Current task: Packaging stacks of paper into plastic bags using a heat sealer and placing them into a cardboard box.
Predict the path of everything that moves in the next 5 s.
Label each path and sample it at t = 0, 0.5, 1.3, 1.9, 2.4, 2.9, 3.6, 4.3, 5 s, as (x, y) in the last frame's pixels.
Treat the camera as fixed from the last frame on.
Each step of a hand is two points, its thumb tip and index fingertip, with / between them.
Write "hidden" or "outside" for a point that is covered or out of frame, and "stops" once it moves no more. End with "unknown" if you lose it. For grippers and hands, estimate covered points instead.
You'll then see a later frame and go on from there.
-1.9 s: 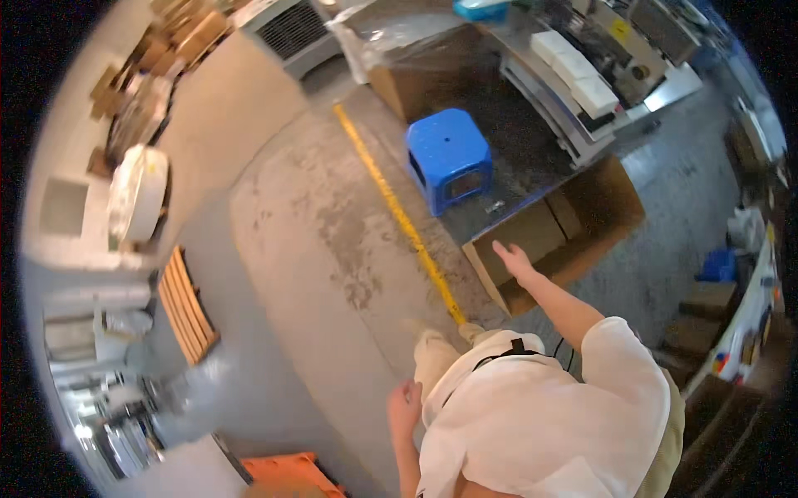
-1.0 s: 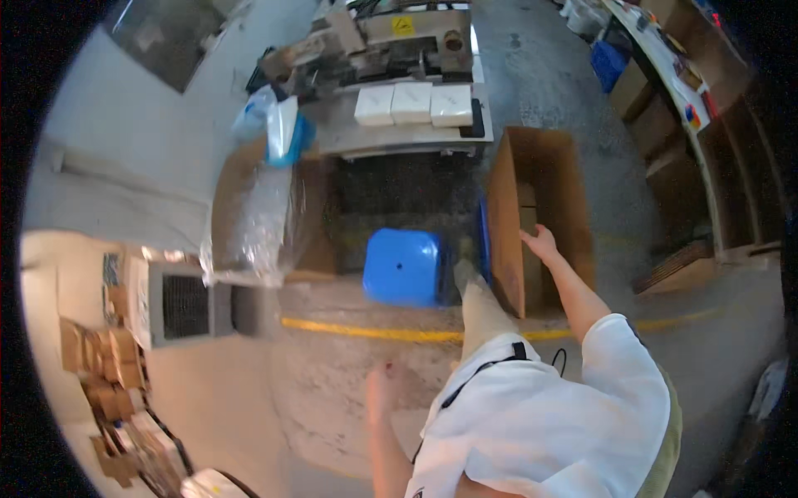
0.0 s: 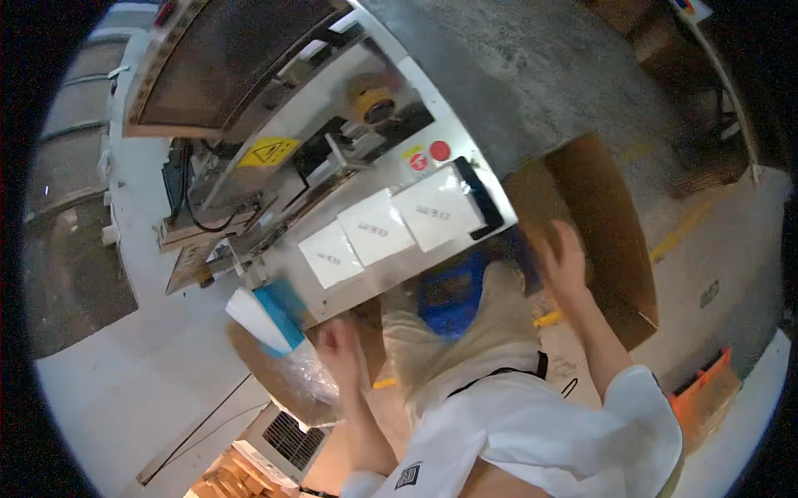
wrapped white paper pack: (330, 255) (343, 255) (602, 228) (498, 191) hidden hidden (511, 189) stops
wrapped white paper pack: (375, 228) (375, 228) (375, 228) (375, 228) (375, 228) (385, 217) (580, 168) (534, 176) (530, 176)
wrapped white paper pack: (438, 209) (438, 209) (438, 209) (438, 209) (438, 209) (438, 209) (438, 209) (438, 209) (471, 218)
left hand: (348, 324)/(349, 321) (337, 272)/(324, 257) (545, 306)/(559, 278) (527, 292)/(545, 272) (356, 272)/(342, 260) (366, 241)/(370, 227) (547, 283)/(557, 259) (532, 286)/(548, 262) (450, 257)/(427, 225)
right hand: (548, 245)/(556, 225) (395, 314)/(385, 302) (599, 239)/(625, 211) (511, 203)/(516, 193) (524, 214)/(526, 192) (391, 257)/(384, 224) (583, 185)/(610, 159) (526, 179)/(522, 178) (497, 238)/(512, 183)

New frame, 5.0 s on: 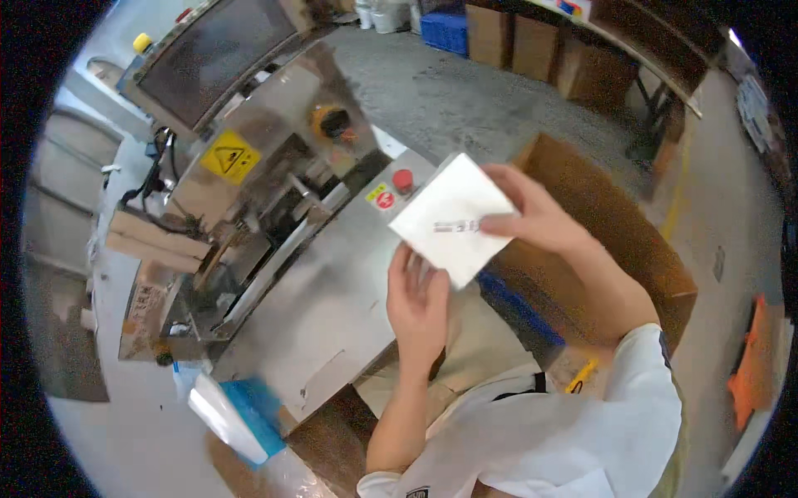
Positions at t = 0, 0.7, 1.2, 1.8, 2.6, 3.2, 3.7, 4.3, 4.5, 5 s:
wrapped white paper pack: (454, 220) (509, 283) hidden hidden hidden hidden hidden hidden hidden hidden
clear plastic bag: hidden hidden hidden (243, 418) (227, 418) (346, 398) (359, 374) (307, 310) (294, 298) (284, 283)
left hand: (441, 272)/(406, 245) (403, 291)/(380, 274) (407, 295)/(399, 287) (225, 406)/(212, 416) (201, 420)/(200, 415) (335, 389)/(344, 392) (352, 382)/(349, 374) (280, 310)/(283, 314) (252, 280)/(255, 273) (293, 291)/(278, 286)
right hand: (489, 225)/(485, 170) (530, 279)/(532, 274) (532, 208)/(532, 202) (466, 247)/(456, 232) (438, 329)/(418, 307) (333, 378)/(331, 371) (377, 362)/(375, 354) (318, 277)/(321, 273) (289, 246)/(295, 242) (282, 264)/(271, 244)

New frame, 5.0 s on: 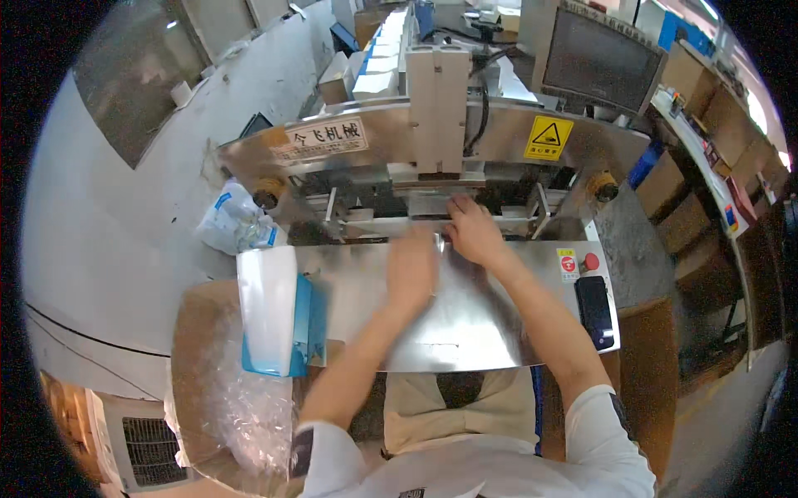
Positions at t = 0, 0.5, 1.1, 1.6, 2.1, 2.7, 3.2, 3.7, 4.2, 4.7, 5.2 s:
wrapped white paper pack: hidden hidden hidden (441, 256) (441, 256) (475, 301) (574, 354) (599, 399) (586, 385) hidden hidden
left hand: (443, 257)/(430, 240) (459, 319)/(435, 295) (454, 318)/(417, 290) unknown
right hand: (451, 227)/(456, 204) (441, 218)/(451, 192) (439, 207)/(451, 188) (479, 232)/(488, 200) (496, 283)/(512, 250) (496, 307)/(510, 268) (578, 374)/(605, 318) (593, 405)/(604, 389) (590, 399)/(593, 394) (584, 367)/(586, 362) (631, 340)/(631, 329)

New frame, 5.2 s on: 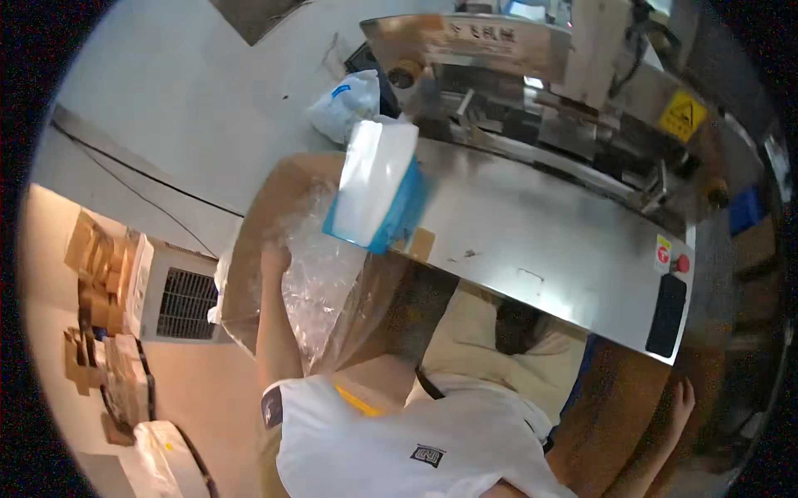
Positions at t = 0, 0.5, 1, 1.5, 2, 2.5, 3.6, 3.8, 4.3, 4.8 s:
clear plastic bag: hidden (400, 171) (420, 144) (543, 322) (548, 314) (562, 225) (567, 193) (567, 195) (571, 191) hidden
left hand: (288, 240)/(281, 237) (378, 147)/(376, 149) (408, 148)/(414, 144) (531, 293)/(526, 299) (538, 302)/(543, 293) (543, 199)/(539, 198) (572, 269)/(563, 241) (570, 269)/(561, 241) (561, 254)/(535, 214) (558, 254)/(530, 213)
right hand: (686, 385)/(691, 375) (718, 357)/(726, 339) (617, 303)/(644, 261) (576, 303)/(587, 302) (575, 316)/(578, 309) (600, 227)/(601, 226) (586, 171)/(597, 152) (589, 165)/(600, 148) (593, 154)/(602, 143) (623, 213)/(635, 189)

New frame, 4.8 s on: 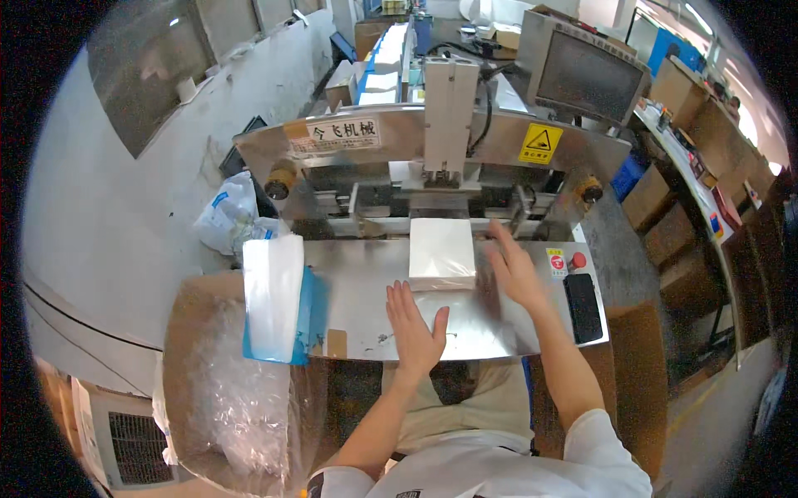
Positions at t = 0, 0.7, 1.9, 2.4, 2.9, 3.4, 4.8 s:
wrapped white paper pack: (441, 253) (443, 246) (649, 344) (563, 424) (554, 408) hidden (572, 393)
left hand: (449, 311)/(408, 285) (423, 250)/(416, 247) (454, 245)/(441, 244) (467, 302)/(459, 279) (477, 314)/(470, 290) (176, 322)/(186, 307) (419, 318)/(410, 314)
right hand: (495, 249)/(499, 222) (464, 251)/(476, 235) (657, 354)/(659, 349) (573, 426)/(571, 431) (548, 413)/(550, 405) (566, 385)/(561, 376) (575, 388)/(578, 380)

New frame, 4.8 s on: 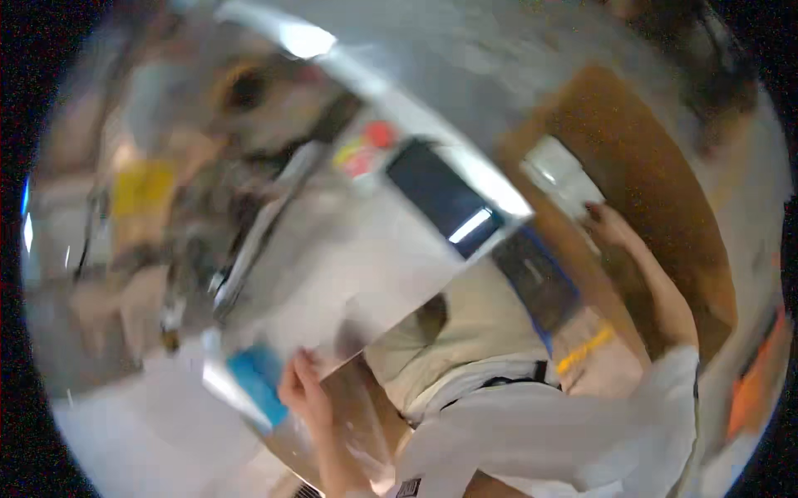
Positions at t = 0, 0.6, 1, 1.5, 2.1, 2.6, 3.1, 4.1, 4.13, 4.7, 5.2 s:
clear plastic bag: hidden (254, 374) (231, 389) (334, 398) (345, 381) (314, 322) (270, 246) (274, 256) (274, 256) hidden hidden
left hand: (303, 359)/(303, 352) (227, 370)/(221, 379) (209, 394)/(206, 387) (316, 399)/(327, 395) (336, 386)/(336, 372) (282, 318)/(288, 313) (233, 237)/(240, 229) (326, 308)/(293, 302) (325, 308)/(291, 303) (302, 318)/(271, 322) (299, 318)/(272, 316)
right hand: (588, 223)/(589, 206) (623, 215)/(621, 184) (445, 263)/(416, 205) (324, 380)/(321, 372) (359, 373)/(354, 366) (314, 286)/(320, 276) (263, 201)/(265, 190) (249, 230)/(235, 208) (249, 230)/(236, 208) (247, 227)/(239, 208) (304, 254)/(294, 216)

